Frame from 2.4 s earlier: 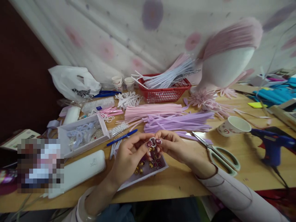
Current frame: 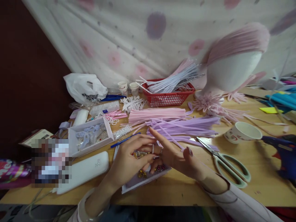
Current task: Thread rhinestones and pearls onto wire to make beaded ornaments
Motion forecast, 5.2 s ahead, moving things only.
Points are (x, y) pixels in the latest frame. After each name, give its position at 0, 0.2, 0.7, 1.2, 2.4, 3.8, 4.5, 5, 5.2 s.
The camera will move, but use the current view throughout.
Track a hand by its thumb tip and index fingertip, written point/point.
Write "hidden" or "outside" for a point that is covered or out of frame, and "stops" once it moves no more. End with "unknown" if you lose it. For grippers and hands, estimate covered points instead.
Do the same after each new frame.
small pearl bead ring: (153, 149) (152, 153) (141, 147) (152, 151) (173, 151) (177, 150) stops
left hand: (152, 152)/(157, 144) (155, 154)/(160, 154) (143, 149)/(147, 144) (153, 157)/(156, 146) (136, 161)/(140, 157) (142, 160)/(145, 157) (140, 154)/(143, 153) (137, 150)/(143, 148) (135, 145)/(141, 143)
right hand: (186, 146)/(147, 130) (188, 140)/(144, 132) (183, 134)/(151, 132) (159, 151)/(155, 156) (179, 152)/(180, 156) (182, 145)/(184, 152) (188, 152)/(184, 148) (182, 153)/(178, 146) (188, 152)/(184, 145)

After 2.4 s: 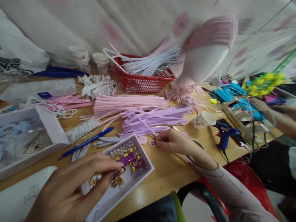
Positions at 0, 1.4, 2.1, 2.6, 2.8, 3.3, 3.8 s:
left hand: (109, 175)/(115, 168) (119, 172)/(123, 167) (115, 162)/(119, 158) (111, 156)/(119, 151) (107, 152)/(116, 148) (79, 164)/(93, 162) (86, 126)/(86, 118)
right hand: (158, 144)/(159, 148) (161, 136)/(163, 143) (168, 145)/(164, 141) (161, 146)/(159, 138) (167, 143)/(163, 136) (174, 127)/(171, 125) (162, 138)/(163, 145)

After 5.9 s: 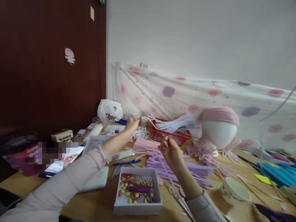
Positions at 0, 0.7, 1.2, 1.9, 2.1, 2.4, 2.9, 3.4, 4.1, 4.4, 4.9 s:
thin beading wire: hidden hidden hidden hidden hidden (168, 145) (168, 140) (163, 139) (162, 138) (161, 138) (162, 141)
right hand: (168, 137)/(165, 141) (171, 143)/(170, 148) (168, 148)/(172, 143) (161, 158)/(157, 162) (162, 158)/(159, 161) (173, 148)/(172, 144) (172, 141)/(165, 135) (166, 141)/(164, 136) (164, 137)/(163, 140) (164, 137)/(164, 141) (163, 143)/(164, 145)

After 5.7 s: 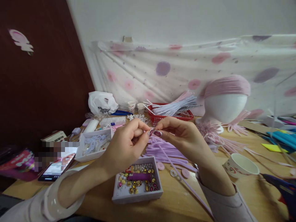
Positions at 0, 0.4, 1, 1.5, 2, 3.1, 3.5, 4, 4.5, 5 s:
thin beading wire: (153, 129) (154, 130) (155, 132) (157, 137) (162, 141) (159, 132) (157, 130) stops
left hand: (147, 133)/(149, 135) (148, 133)/(148, 134) (150, 135)/(151, 136) (150, 137)/(155, 138) (154, 142)/(159, 144) (151, 139)/(155, 141) (149, 138)/(153, 139) (156, 135)/(153, 135) (161, 137)/(156, 134) (158, 135)/(153, 132)
right hand: (155, 131)/(155, 132) (157, 129)/(154, 130) (161, 131)/(155, 131) (160, 136)/(161, 139) (164, 141)/(167, 145) (160, 121)/(163, 132) (161, 126)/(159, 132) (161, 126)/(161, 129) (160, 123)/(162, 130) (164, 117)/(161, 123)

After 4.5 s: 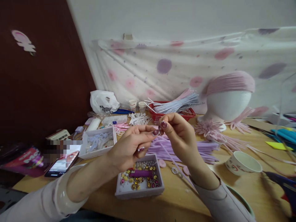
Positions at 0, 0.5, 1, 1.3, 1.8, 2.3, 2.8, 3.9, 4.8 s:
left hand: (162, 135)/(157, 132) (159, 133)/(154, 130) (160, 128)/(153, 131) (144, 122)/(141, 125) (145, 136)/(147, 137) (144, 168)/(145, 172) (138, 167)/(140, 172) (144, 158)/(143, 165) (147, 149)/(144, 160)
right hand: (161, 121)/(163, 128) (165, 115)/(162, 121) (162, 120)/(162, 125) (166, 113)/(169, 125) (154, 142)/(152, 143) (160, 149)/(152, 145) (157, 158)/(153, 145) (154, 159)/(147, 153) (154, 160)/(157, 160)

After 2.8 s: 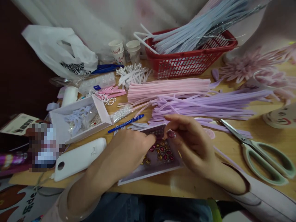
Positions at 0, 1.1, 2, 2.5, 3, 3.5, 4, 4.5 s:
left hand: (144, 144)/(147, 149) (151, 138)/(150, 146) (154, 125)/(150, 143) (156, 125)/(151, 144) (156, 125)/(151, 144) (156, 125)/(150, 144) (158, 130)/(150, 146) (153, 127)/(150, 134)
right hand: (171, 134)/(165, 117) (168, 137)/(155, 134) (168, 140)/(175, 144) (166, 142)/(174, 146) (167, 142)/(173, 147) (167, 142)/(173, 146) (167, 142)/(173, 147) (160, 143)/(164, 144)

